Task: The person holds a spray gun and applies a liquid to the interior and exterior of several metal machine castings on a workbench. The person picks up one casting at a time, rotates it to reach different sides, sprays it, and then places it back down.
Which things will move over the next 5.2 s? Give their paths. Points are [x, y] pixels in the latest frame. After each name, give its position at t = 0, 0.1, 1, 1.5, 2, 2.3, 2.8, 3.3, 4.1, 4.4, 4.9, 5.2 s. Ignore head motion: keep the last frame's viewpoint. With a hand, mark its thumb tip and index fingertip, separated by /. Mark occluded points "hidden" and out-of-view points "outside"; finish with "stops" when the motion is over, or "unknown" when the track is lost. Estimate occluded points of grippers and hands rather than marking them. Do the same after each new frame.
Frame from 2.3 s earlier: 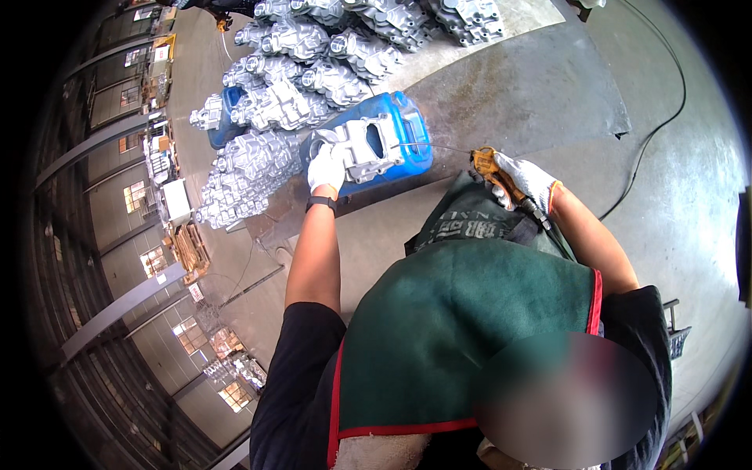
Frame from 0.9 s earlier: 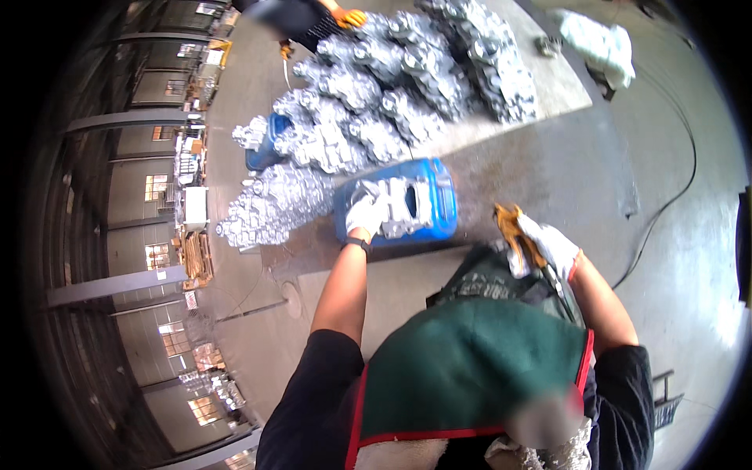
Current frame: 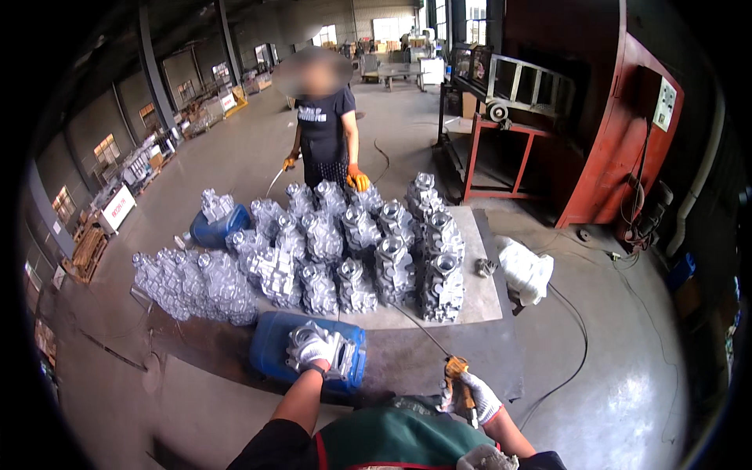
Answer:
yellow spray gun with long nozzle: [456, 378] [451, 375] [440, 378] [438, 385] [446, 379] [446, 381] [440, 398] [439, 406] [419, 401] [413, 397] [409, 398] [421, 404]
left hand: [336, 334]/[312, 330] [333, 336]/[314, 338] [311, 364]/[307, 351] [316, 360]/[307, 343] [316, 357]/[308, 340] [318, 355]/[312, 337] [315, 360]/[305, 342] [316, 359]/[308, 342] [310, 357]/[301, 344] stops
right hand: [464, 373]/[448, 378] [457, 374]/[443, 379] [446, 370]/[431, 378] [445, 376]/[427, 385] [455, 371]/[437, 380] [455, 374]/[438, 381] [448, 388]/[431, 396] [449, 394]/[430, 399] [427, 391]/[412, 405] [421, 388]/[406, 400] [417, 387]/[404, 403] [428, 393]/[414, 404]

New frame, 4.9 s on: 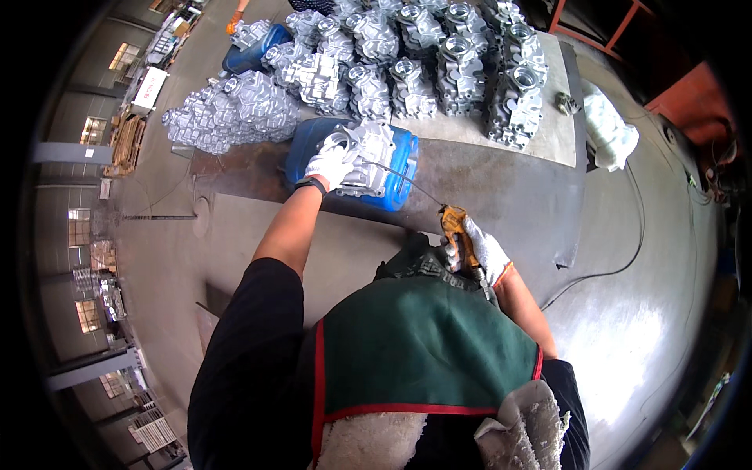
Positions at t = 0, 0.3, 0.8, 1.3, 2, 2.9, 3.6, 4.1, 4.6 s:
yellow spray gun with long nozzle: [456, 229] [468, 240] [467, 237] [461, 237] [460, 230] [452, 223] stops
right hand: [467, 218]/[448, 233] [478, 229]/[459, 238] [477, 228]/[460, 238] [472, 226]/[453, 239] [472, 218]/[452, 232] [463, 212]/[444, 221] [461, 215]/[441, 222] stops

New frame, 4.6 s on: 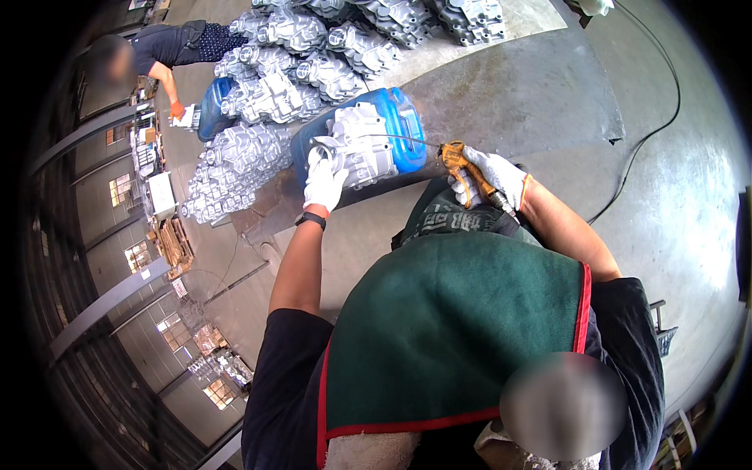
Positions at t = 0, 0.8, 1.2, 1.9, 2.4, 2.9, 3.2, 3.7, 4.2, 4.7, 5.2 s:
yellow spray gun with long nozzle: [462, 163] [472, 162] [466, 161] [466, 139] [434, 170] [435, 149] [467, 161] [463, 163] [463, 162] [460, 155] [475, 130]
silver metal casting: [356, 147] [356, 153] [356, 154] [340, 156] [323, 158] [340, 157] [356, 150] stops
left hand: [346, 171]/[327, 161] [343, 180]/[329, 167] [343, 181]/[328, 166] [318, 185]/[312, 170] [295, 189]/[291, 173] [318, 186]/[313, 169] [343, 177]/[327, 161] [343, 179]/[327, 166] [342, 178]/[326, 163] [341, 177]/[328, 165] [346, 164]/[327, 160]
right hand: [465, 148]/[451, 165] [473, 144]/[467, 170] [468, 146]/[462, 169] [473, 130]/[463, 160] [441, 172]/[453, 187] [442, 145]/[448, 176] [474, 148]/[462, 170] [467, 150]/[458, 171] [467, 147]/[461, 169] [465, 143]/[466, 172] [472, 132]/[481, 154]

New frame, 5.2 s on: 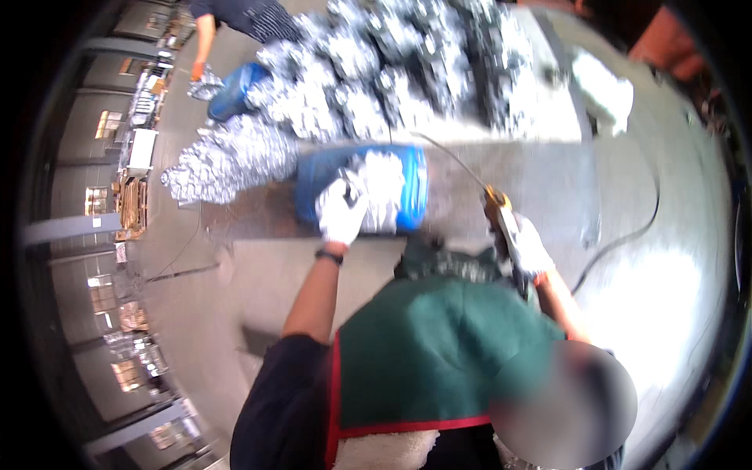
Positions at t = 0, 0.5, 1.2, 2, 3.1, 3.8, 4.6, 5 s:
yellow spray gun with long nozzle: [499, 211] [497, 205] [529, 194] [440, 161] [488, 191] [491, 190] [503, 204] [509, 215]
silver metal casting: [369, 192] [380, 190] [364, 189] [366, 188] [351, 177] stops
left hand: [361, 201]/[344, 191] [363, 192]/[358, 174] [410, 183]/[403, 169] [333, 179]/[330, 190] [304, 180]/[318, 199] stops
right hand: [499, 213]/[495, 232] [514, 194]/[492, 202] [538, 178]/[518, 188] [441, 161]/[449, 178] [496, 172]/[479, 198] [497, 174]/[483, 196] [509, 187]/[495, 210] [514, 197]/[502, 216]

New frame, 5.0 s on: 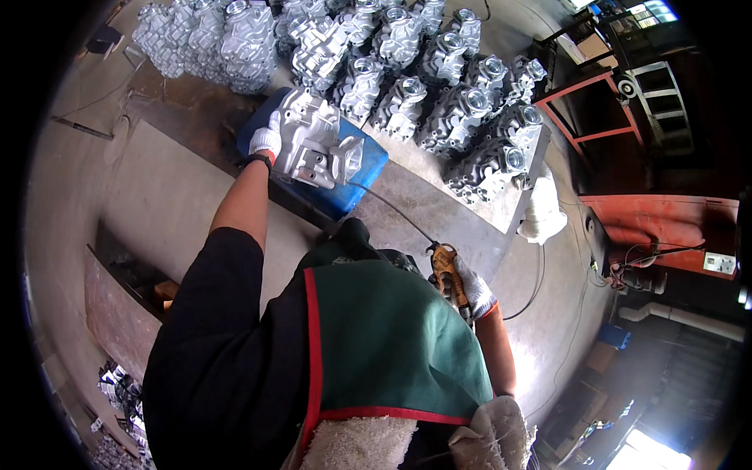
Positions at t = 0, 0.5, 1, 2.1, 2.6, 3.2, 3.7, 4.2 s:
yellow spray gun with long nozzle: [445, 266] [455, 260] [447, 256] [446, 261] [439, 249] [444, 271] [442, 260] [449, 262]
right hand: [460, 256]/[437, 263] [472, 253]/[443, 258] [462, 249]/[436, 254] [460, 256]/[441, 272] [457, 241]/[428, 249] [457, 263]/[435, 269] [449, 255]/[432, 265] [457, 262]/[440, 263]

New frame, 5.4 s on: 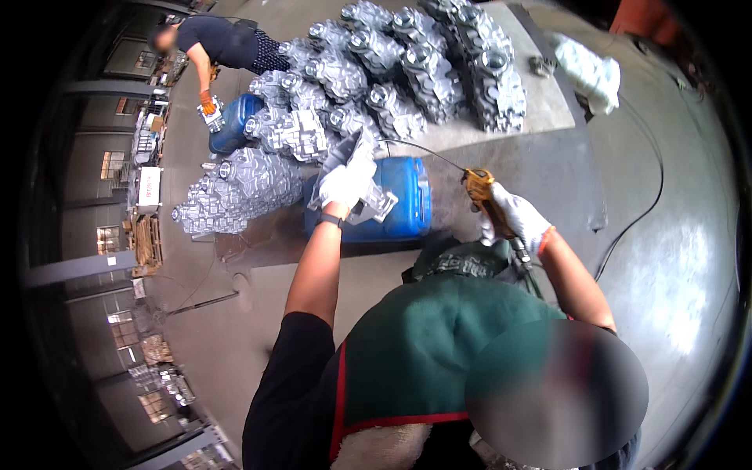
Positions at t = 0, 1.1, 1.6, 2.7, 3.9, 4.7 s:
yellow spray gun with long nozzle: [484, 193] [493, 225] [488, 224] [491, 235] [490, 220] [528, 220]
silver metal casting: [354, 179] [361, 176] [364, 174] [362, 176] [411, 188] [399, 178]
left hand: [359, 175]/[346, 178] [365, 169]/[350, 173] [365, 167]/[350, 172] [369, 168]/[353, 172] [413, 224]/[413, 220] [401, 214]/[397, 215]
right hand: [492, 184]/[477, 208] [500, 210]/[486, 230] [493, 211]/[479, 229] [499, 223]/[484, 240] [498, 215]/[488, 236] [536, 215]/[521, 232]

